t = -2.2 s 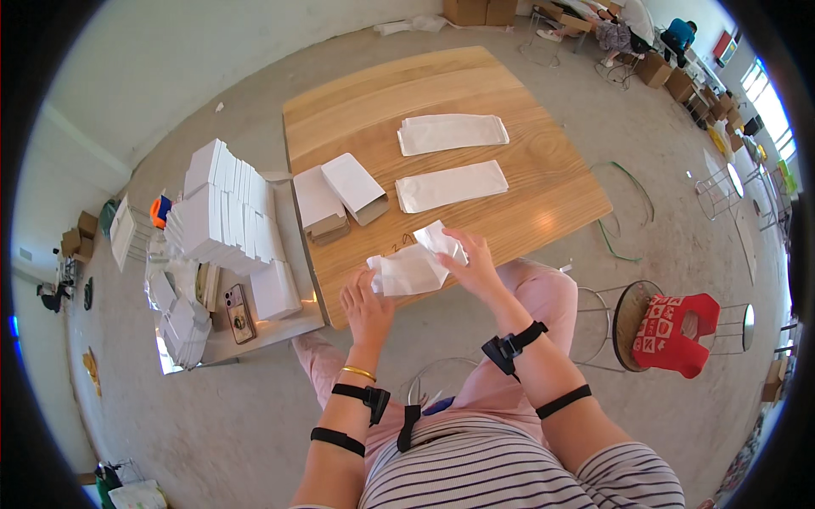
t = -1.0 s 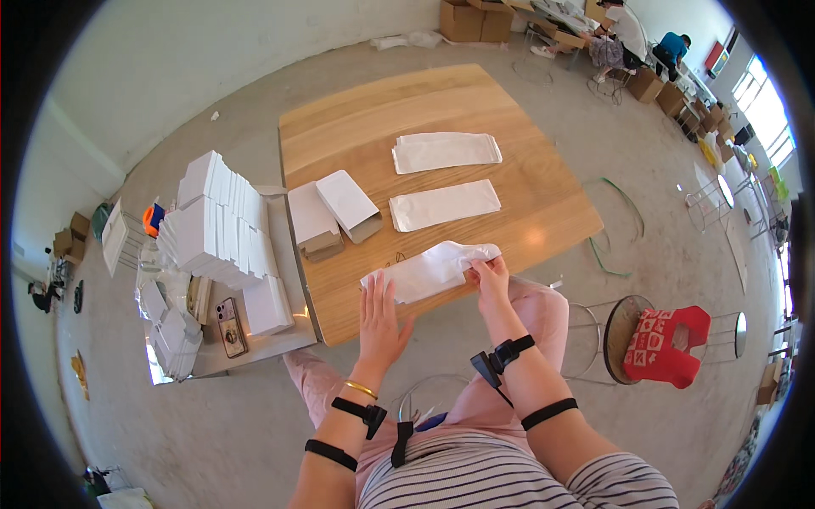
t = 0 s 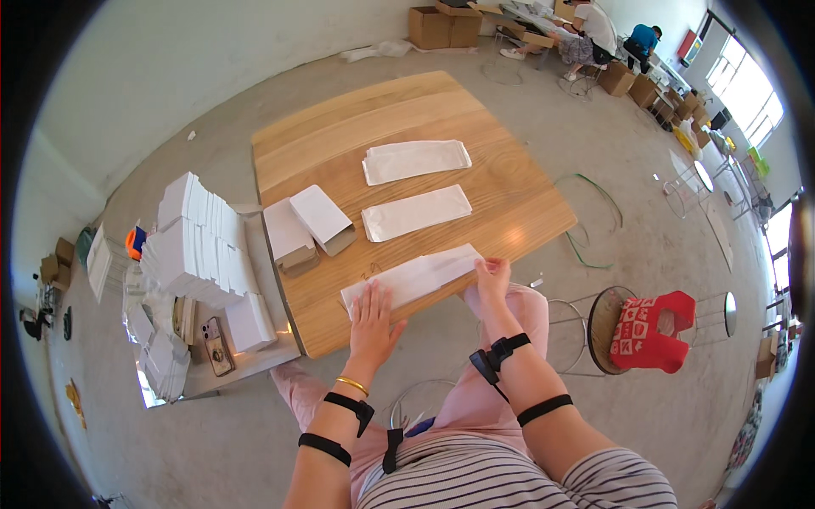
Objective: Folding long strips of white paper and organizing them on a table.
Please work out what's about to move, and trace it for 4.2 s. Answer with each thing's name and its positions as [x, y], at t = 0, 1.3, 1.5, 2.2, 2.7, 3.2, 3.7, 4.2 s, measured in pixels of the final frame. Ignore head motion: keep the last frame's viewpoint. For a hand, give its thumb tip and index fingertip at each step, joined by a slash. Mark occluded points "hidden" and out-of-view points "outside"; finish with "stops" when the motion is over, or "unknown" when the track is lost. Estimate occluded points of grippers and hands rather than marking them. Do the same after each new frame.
left hand: [403, 321]/[386, 287] [393, 329]/[374, 297] [393, 329]/[375, 297] [390, 320]/[359, 290] [435, 311]/[419, 276] [386, 317]/[365, 293] [383, 309]/[362, 295] [375, 304]/[355, 292]
right hand: [479, 261]/[487, 259] [390, 318]/[389, 280] [392, 318]/[390, 281] unknown

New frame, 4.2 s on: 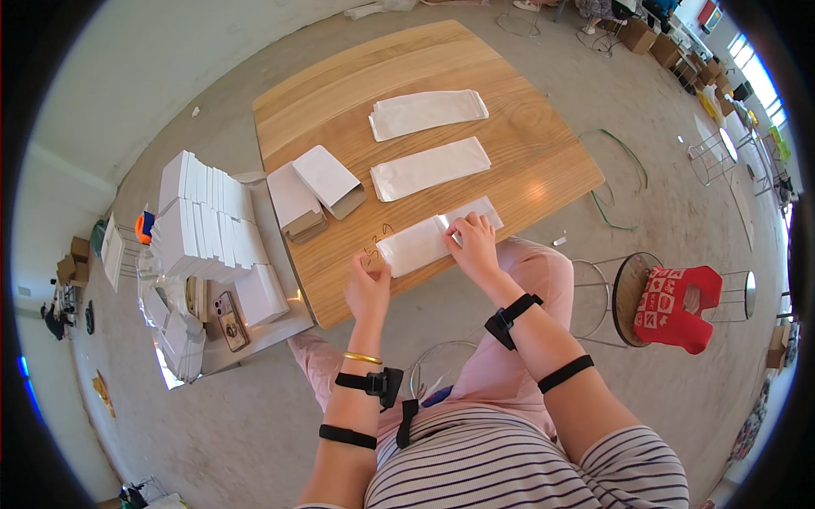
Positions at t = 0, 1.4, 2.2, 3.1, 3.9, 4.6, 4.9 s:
long white paper strip: hidden hidden [428, 168] [337, 252] [350, 279] [359, 277] [361, 278]
left hand: [386, 269]/[364, 257] [409, 275]/[386, 241] [435, 197]/[416, 174] [312, 297]/[290, 262] [400, 316]/[391, 283] [333, 312]/[300, 295] [370, 313]/[343, 284]
right hand: [445, 237]/[450, 236] [429, 258]/[432, 219] [499, 209]/[500, 199] [373, 238]/[370, 246] [383, 261]/[402, 258] [409, 264]/[418, 261] [414, 264]/[419, 261]

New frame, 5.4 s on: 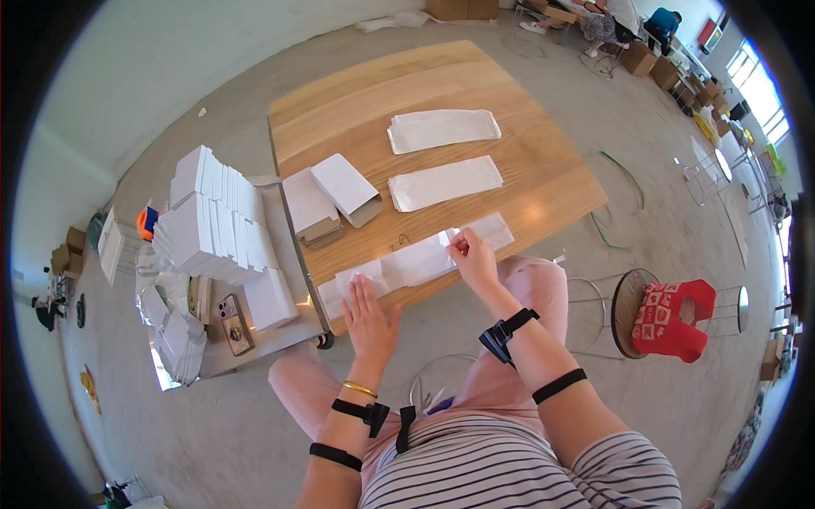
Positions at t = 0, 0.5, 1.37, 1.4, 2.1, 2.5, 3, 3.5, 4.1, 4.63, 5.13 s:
long white paper strip: [388, 272] [390, 271] [416, 262] [416, 262] [389, 272] [390, 271] [389, 272] [386, 272] [383, 260] [437, 254] [444, 249]
left hand: [395, 307]/[362, 278] [388, 310]/[357, 281] [479, 272]/[455, 234] [479, 272]/[456, 233] [439, 341]/[429, 306] [438, 293]/[423, 258] [438, 291]/[411, 257] [394, 346]/[391, 336] [359, 348]/[359, 335] [419, 290]/[390, 258] [427, 288]/[399, 256]
right hand: [447, 247]/[454, 245] [449, 248]/[458, 243] [501, 236]/[509, 232] [501, 235]/[508, 231] [410, 271]/[414, 258] [466, 233]/[465, 233] [455, 232]/[447, 228] [355, 315]/[351, 295] [392, 261]/[390, 228] [490, 241]/[490, 218] [499, 244]/[503, 223]

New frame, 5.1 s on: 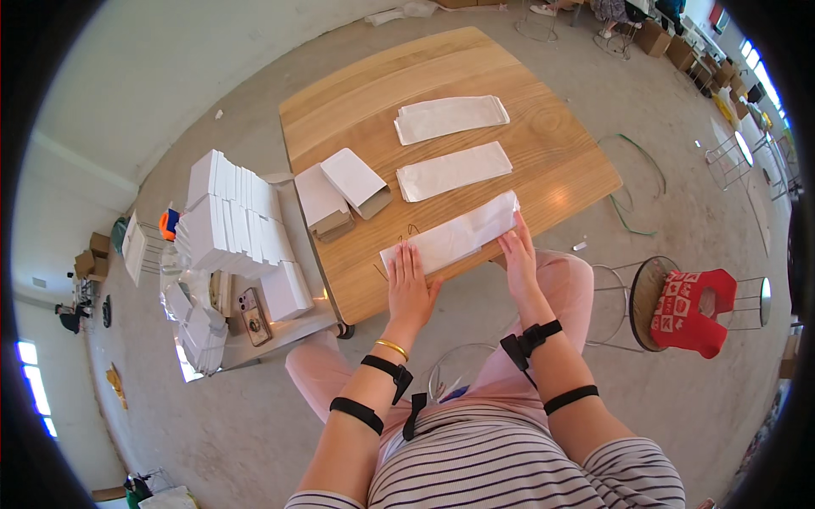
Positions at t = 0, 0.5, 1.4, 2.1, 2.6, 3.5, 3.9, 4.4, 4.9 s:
long white paper strip: hidden hidden hidden hidden hidden [428, 180] [367, 253] [366, 256] [398, 277]
left hand: [439, 277]/[411, 246] [439, 279]/[416, 246] [456, 267]/[422, 231] [474, 265]/[446, 229] [450, 279]/[428, 242] [412, 260]/[395, 242] [352, 257]/[357, 246] [330, 276]/[332, 265] [374, 300]/[350, 292]
right hand: [511, 232]/[515, 210] [420, 275]/[423, 240] [491, 236]/[495, 206] [495, 244]/[501, 218] [446, 268]/[454, 228] [419, 219]/[418, 188] [403, 270]/[407, 250] [443, 212]/[412, 229] [419, 243]/[434, 244]

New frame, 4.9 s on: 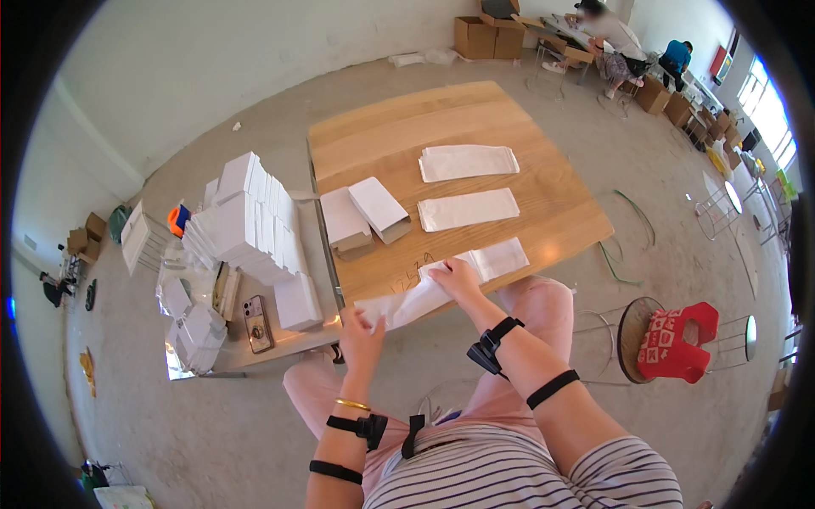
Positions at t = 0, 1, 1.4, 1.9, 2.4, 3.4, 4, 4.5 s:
long white paper strip: [407, 300] [401, 292] [406, 292] [380, 297] [372, 287] [407, 284] stops
left hand: [382, 319]/[360, 310] [413, 290]/[400, 278] [404, 288]/[403, 287] [368, 324]/[343, 306] [401, 333]/[382, 305] [414, 313]/[381, 288] unknown
right hand: [430, 270]/[443, 273] [414, 265]/[414, 271] [409, 283]/[424, 280] [452, 292]/[459, 292] [377, 312]/[377, 297] [457, 300]/[456, 278] [463, 292]/[467, 275] [472, 290]/[471, 274]

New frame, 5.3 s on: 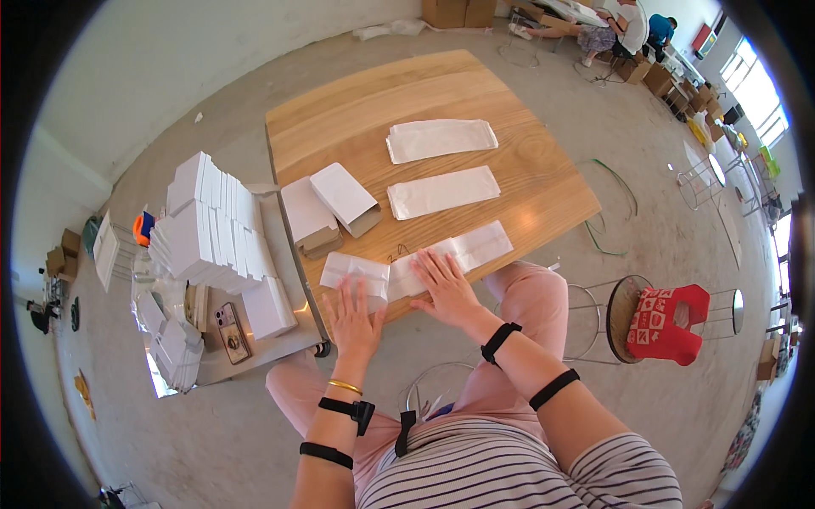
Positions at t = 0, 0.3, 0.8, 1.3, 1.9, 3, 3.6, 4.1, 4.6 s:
long white paper strip: [387, 277] [382, 284] [405, 275] [400, 278] [387, 279] stops
left hand: [384, 308]/[359, 279] [374, 313]/[340, 291] [471, 288]/[456, 248] [477, 292]/[463, 254] [423, 352]/[423, 326] [436, 309]/[421, 274] [435, 298]/[412, 262] [442, 322]/[419, 287] [384, 365]/[386, 354]
right hand: [411, 303]/[414, 260] [414, 303]/[418, 259] [504, 242]/[513, 236] [482, 240]/[488, 233] [442, 262]/[449, 257] [446, 279]/[461, 249] [430, 276]/[440, 240] [411, 276]/[410, 243] [343, 307]/[334, 280]

